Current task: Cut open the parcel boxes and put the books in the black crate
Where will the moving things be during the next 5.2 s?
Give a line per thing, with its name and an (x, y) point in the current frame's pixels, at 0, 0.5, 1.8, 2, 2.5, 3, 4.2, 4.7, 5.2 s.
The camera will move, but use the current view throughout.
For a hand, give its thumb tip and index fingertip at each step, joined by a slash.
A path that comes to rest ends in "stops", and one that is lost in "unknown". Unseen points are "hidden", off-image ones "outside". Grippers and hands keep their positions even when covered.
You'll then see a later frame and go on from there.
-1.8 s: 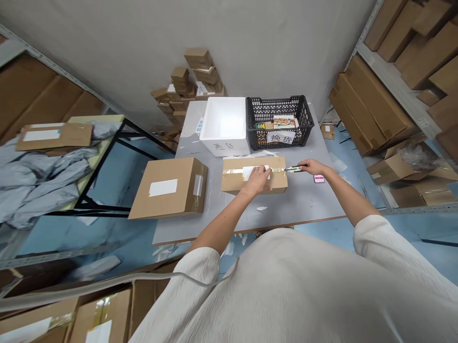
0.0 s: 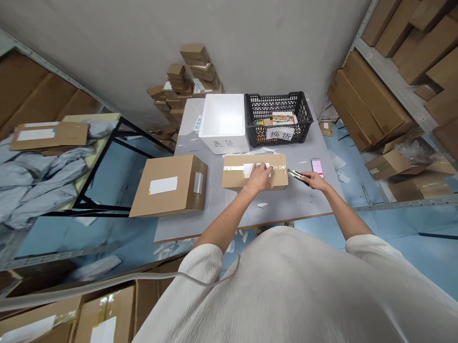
black and yellow utility knife: (298, 176) (299, 173) (296, 170) (296, 169) (296, 169) (312, 162) (314, 188) stops
left hand: (270, 188)/(272, 172) (271, 184)/(272, 165) (269, 167)/(270, 152) (269, 167)/(270, 154) (269, 166)/(268, 155) (268, 166)/(268, 157) (263, 174)/(263, 162) stops
right hand: (298, 176)/(296, 178) (301, 174)/(302, 177) (299, 175)/(295, 169) (298, 174)/(295, 168) (297, 174)/(294, 168) (311, 167)/(311, 161) (316, 195)/(316, 191) (314, 193)/(315, 189) (278, 170)/(279, 160)

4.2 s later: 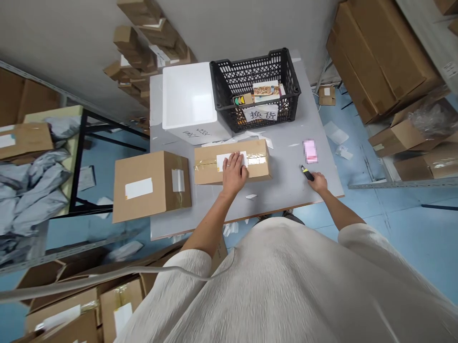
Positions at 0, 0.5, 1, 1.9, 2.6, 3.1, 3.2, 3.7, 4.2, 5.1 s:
left hand: (244, 168)/(244, 153) (243, 167)/(243, 154) (245, 167)/(247, 154) (225, 171)/(216, 160) (225, 173)/(197, 157) (224, 172)/(220, 167) (225, 172)/(220, 166) (225, 173)/(220, 167) (225, 173)/(220, 167) (217, 192)/(225, 193)
right hand: (310, 181)/(311, 176) (307, 179)/(309, 174) (261, 161)/(262, 149) (263, 159)/(268, 146) (267, 143)/(272, 137) (259, 145)/(260, 129) (260, 145)/(259, 128) (262, 141)/(259, 123) (264, 140)/(262, 127) (262, 140)/(260, 124)

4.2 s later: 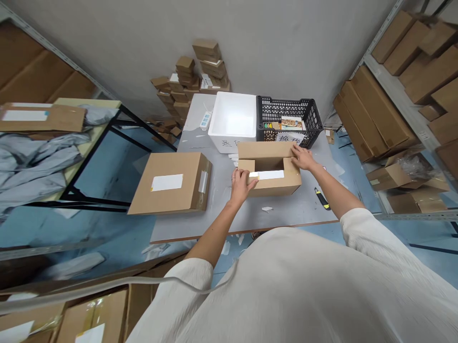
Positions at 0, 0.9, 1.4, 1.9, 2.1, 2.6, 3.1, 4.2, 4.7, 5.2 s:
long narrow cardboard box: (268, 172) (269, 173) (270, 176) (270, 175) (270, 175) (269, 176) (270, 178) (274, 185) stops
left hand: (256, 180)/(252, 174) (250, 196)/(255, 198) (255, 201)/(257, 204) (258, 196)/(263, 192) (257, 196)/(254, 182) (252, 196)/(237, 177) (254, 202)/(239, 186) (257, 216)/(245, 199) (256, 216)/(246, 208) (255, 213)/(246, 205)
right hand: (292, 158)/(290, 149) (291, 158)/(290, 146) (283, 167)/(289, 149) (285, 167)/(288, 149) (288, 165)/(289, 149) (310, 160)/(311, 160) (313, 162)/(314, 164) unknown

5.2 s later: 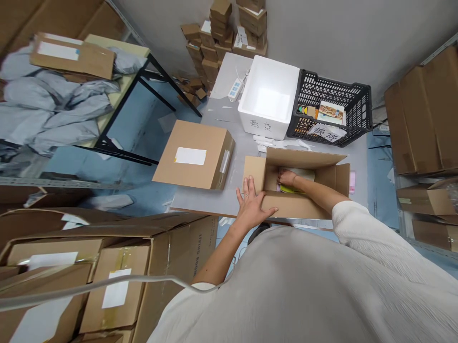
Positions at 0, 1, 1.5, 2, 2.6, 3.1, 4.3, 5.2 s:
long narrow cardboard box: (298, 183) (302, 185) (303, 190) (302, 194) (298, 186) (286, 176) (267, 167) (266, 167)
white foam wrapping sheet: (301, 178) (302, 180) (300, 186) (302, 189) (288, 188) (278, 178) hidden (308, 188)
yellow-green picture book: (288, 189) (288, 189) (290, 192) (294, 189) (288, 189) (288, 186) hidden (310, 177)
left hand: (275, 209)/(266, 198) (277, 207)/(268, 198) (278, 204)/(269, 199) (286, 215)/(279, 205) (289, 216)/(278, 208) (283, 206)/(269, 204) (262, 186)/(248, 189) (265, 187)/(264, 181)
right hand: (282, 180)/(280, 182) (282, 183)/(280, 184) (287, 182)/(285, 185) (294, 179)/(289, 178) (284, 183)/(283, 185) (286, 180)/(282, 181) unknown

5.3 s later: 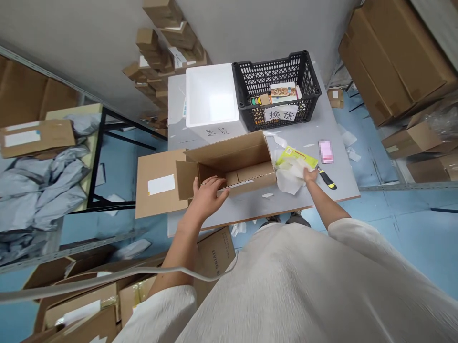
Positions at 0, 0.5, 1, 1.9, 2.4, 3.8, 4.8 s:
long narrow cardboard box: (229, 169) (228, 169) (227, 173) (217, 151) (217, 140) (211, 138) (211, 138)
white foam wrapping sheet: (290, 173) (293, 178) (284, 184) (284, 184) (284, 184) (290, 178) (282, 186)
left hand: (228, 188)/(230, 183) (232, 191)/(231, 178) (210, 199)/(174, 179) (203, 175)/(174, 154) (199, 160)/(171, 142) (284, 179)/(283, 172) (284, 177)/(277, 176)
right hand: (306, 168)/(312, 167) (303, 157)/(304, 148) (288, 173)/(279, 150) (260, 163)/(258, 134) unknown

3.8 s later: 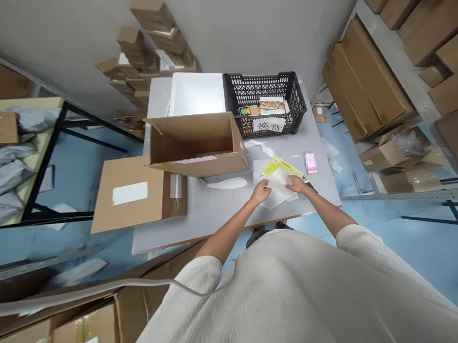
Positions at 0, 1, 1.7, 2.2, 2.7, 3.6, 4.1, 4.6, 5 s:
white foam wrapping sheet: (277, 188) (268, 196) (268, 186) (267, 177) (232, 129) (213, 138) (207, 148) stops
left hand: (271, 189)/(270, 182) (270, 187)/(263, 186) (265, 178)/(262, 179) (261, 168)/(261, 166) (216, 131)/(214, 131) (182, 145)/(191, 136) (244, 159)/(252, 155) (271, 187)/(275, 182) (279, 192)/(280, 183)
right hand: (285, 186)/(286, 177) (273, 188)/(272, 190) (267, 181)/(271, 168) (271, 170)/(268, 155) (233, 142)/(233, 128) (216, 139)/(220, 134) (261, 147)/(261, 143) unknown

